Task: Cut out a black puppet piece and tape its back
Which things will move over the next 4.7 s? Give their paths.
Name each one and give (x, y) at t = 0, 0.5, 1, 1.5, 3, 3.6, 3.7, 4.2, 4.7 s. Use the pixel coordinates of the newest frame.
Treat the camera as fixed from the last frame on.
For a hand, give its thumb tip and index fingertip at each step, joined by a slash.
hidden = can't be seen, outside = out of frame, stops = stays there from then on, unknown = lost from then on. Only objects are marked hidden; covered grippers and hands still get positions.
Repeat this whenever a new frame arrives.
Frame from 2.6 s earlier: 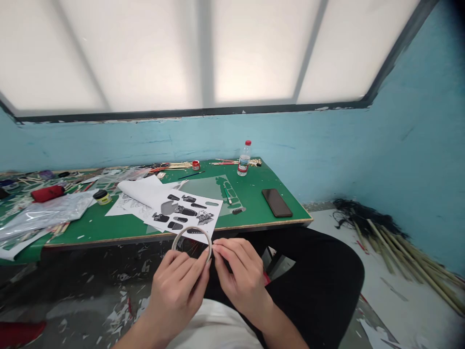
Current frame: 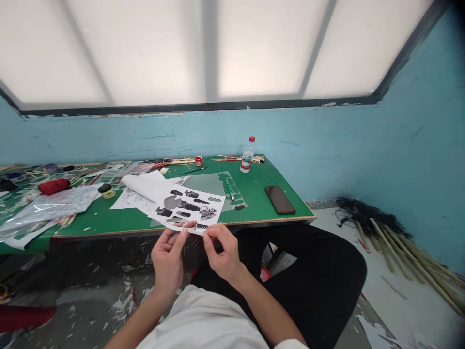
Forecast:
white tape roll: (183, 228) (179, 225) (185, 224) (190, 222) (223, 182) (262, 179) (263, 178) (255, 180) (255, 180)
short white tape strip: hidden (204, 234) (206, 233) (205, 233) (245, 203) (307, 205) (305, 204) (276, 206) (244, 224)
left hand: (184, 228)/(183, 223) (193, 235)/(189, 228) (198, 235)/(193, 230) (200, 232)/(196, 227) (228, 188)/(226, 186) (270, 183)/(266, 178) (272, 183)/(268, 178) (275, 210)/(273, 211) (244, 238)/(246, 222)
right hand: (207, 236)/(203, 240) (206, 238)/(199, 226) (205, 234)/(202, 236) (210, 232)/(207, 235) (253, 204)/(245, 202) (315, 209)/(307, 203) (314, 209)/(305, 203) (293, 212)/(275, 204) (256, 246)/(243, 225)

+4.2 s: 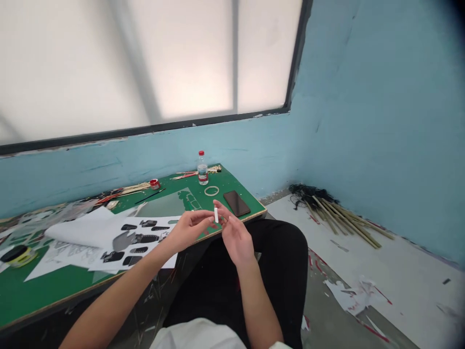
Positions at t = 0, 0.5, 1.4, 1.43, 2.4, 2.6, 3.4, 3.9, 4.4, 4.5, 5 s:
short white tape strip: (216, 215) (179, 245) (176, 266) (177, 266) (182, 263) (182, 263) (182, 263) (182, 263) (180, 267) stops
left hand: (216, 219)/(218, 220) (177, 260)/(181, 243) (176, 263)/(185, 265) (177, 263)/(185, 266) (178, 267)/(184, 265) (178, 267)/(184, 265) (177, 266)/(185, 264) (178, 266)/(184, 265) (177, 263)/(183, 269) (178, 263)/(183, 272) (179, 263)/(184, 276)
right hand: (229, 217)/(215, 213) (194, 264)/(178, 247) (194, 256)/(188, 257) (192, 257)/(188, 258) (189, 258)/(187, 262) (189, 259)/(186, 262) (189, 257)/(186, 260) (189, 258)/(185, 262) (186, 262)/(183, 265) stops

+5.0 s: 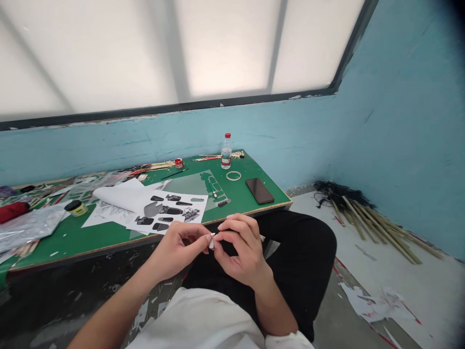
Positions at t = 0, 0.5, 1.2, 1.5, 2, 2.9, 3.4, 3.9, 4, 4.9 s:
left hand: (211, 236)/(214, 248) (209, 237)/(215, 239) (211, 241)/(219, 241) (211, 241)/(216, 245) (214, 241)/(214, 256) (209, 242)/(217, 241) (211, 244)/(219, 241) (208, 247)/(220, 242) (208, 248)/(220, 242) (212, 245)/(217, 248)
right hand: (218, 237)/(216, 239) (222, 234)/(220, 233) (223, 236)/(220, 238) (221, 237)/(219, 239) (222, 243)/(216, 245) (221, 239)/(218, 237) (223, 237)/(221, 240) (222, 242)/(218, 245) (222, 242)/(218, 244) (222, 246)/(216, 248)

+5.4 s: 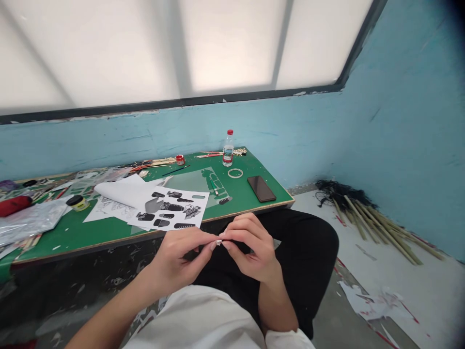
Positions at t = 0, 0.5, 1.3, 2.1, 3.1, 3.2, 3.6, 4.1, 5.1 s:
short white tape strip: (219, 241) (220, 242) (225, 228) (269, 193) (255, 194) (254, 194) (247, 194) (199, 223) (190, 247)
small black puppet piece: (224, 201) (224, 201) (224, 201) (224, 201) (226, 194) (225, 192) (228, 192) (192, 226) (180, 242)
left hand: (213, 243)/(223, 243) (213, 246)/(222, 246) (207, 235)/(215, 230) (225, 200)/(222, 196) (228, 194)/(225, 192) (228, 193)/(225, 192) (227, 193)/(226, 196) (195, 220)/(201, 226) (182, 230)/(195, 238)
right hand: (224, 241)/(221, 239) (224, 241)/(221, 242) (235, 221)/(234, 229) (278, 195)/(273, 198) (263, 195)/(260, 199) (263, 195)/(259, 199) (256, 198)/(253, 200) (205, 231)/(203, 230) (200, 259)/(202, 259)

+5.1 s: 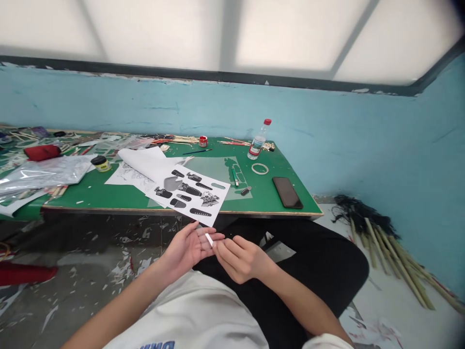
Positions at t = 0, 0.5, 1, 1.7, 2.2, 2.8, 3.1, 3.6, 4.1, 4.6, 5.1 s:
short white tape strip: (209, 239) (210, 241) (209, 240) (208, 242) (209, 243) (208, 243) (209, 247) (210, 246) (211, 246) (212, 247) (213, 250)
small black puppet piece: (205, 235) (208, 237) (208, 236) (207, 238) (207, 239) (207, 240) (208, 239) (210, 237) (212, 236) (216, 240) (215, 249)
left hand: (202, 219)/(214, 230) (209, 223)/(218, 234) (209, 222)/(219, 233) (210, 225)/(218, 234) (210, 225)/(218, 234) (212, 227)/(219, 235) (215, 233)/(220, 238) (215, 235)/(219, 235) (214, 245)/(216, 232) (220, 257)/(219, 227) (222, 261)/(230, 238)

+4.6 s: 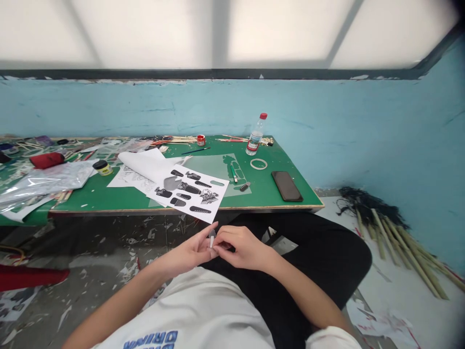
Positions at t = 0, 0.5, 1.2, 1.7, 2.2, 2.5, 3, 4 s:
short white tape strip: (211, 242) (212, 245) (213, 231) (214, 230) (213, 231) (215, 232) (215, 236) (221, 235)
left hand: (219, 251)/(218, 223) (221, 255)/(229, 233) (219, 245)/(225, 241) (220, 239)/(225, 244) (220, 239)/(223, 245) (222, 241)/(227, 245) (222, 243)/(230, 248) (223, 255)/(230, 252)
right hand: (217, 247)/(217, 250) (216, 249)/(217, 252) (218, 241)/(216, 241) (219, 238)/(217, 241) (218, 239)/(217, 241) (218, 238)/(217, 241) (216, 241)/(218, 244) (224, 230)/(226, 232)

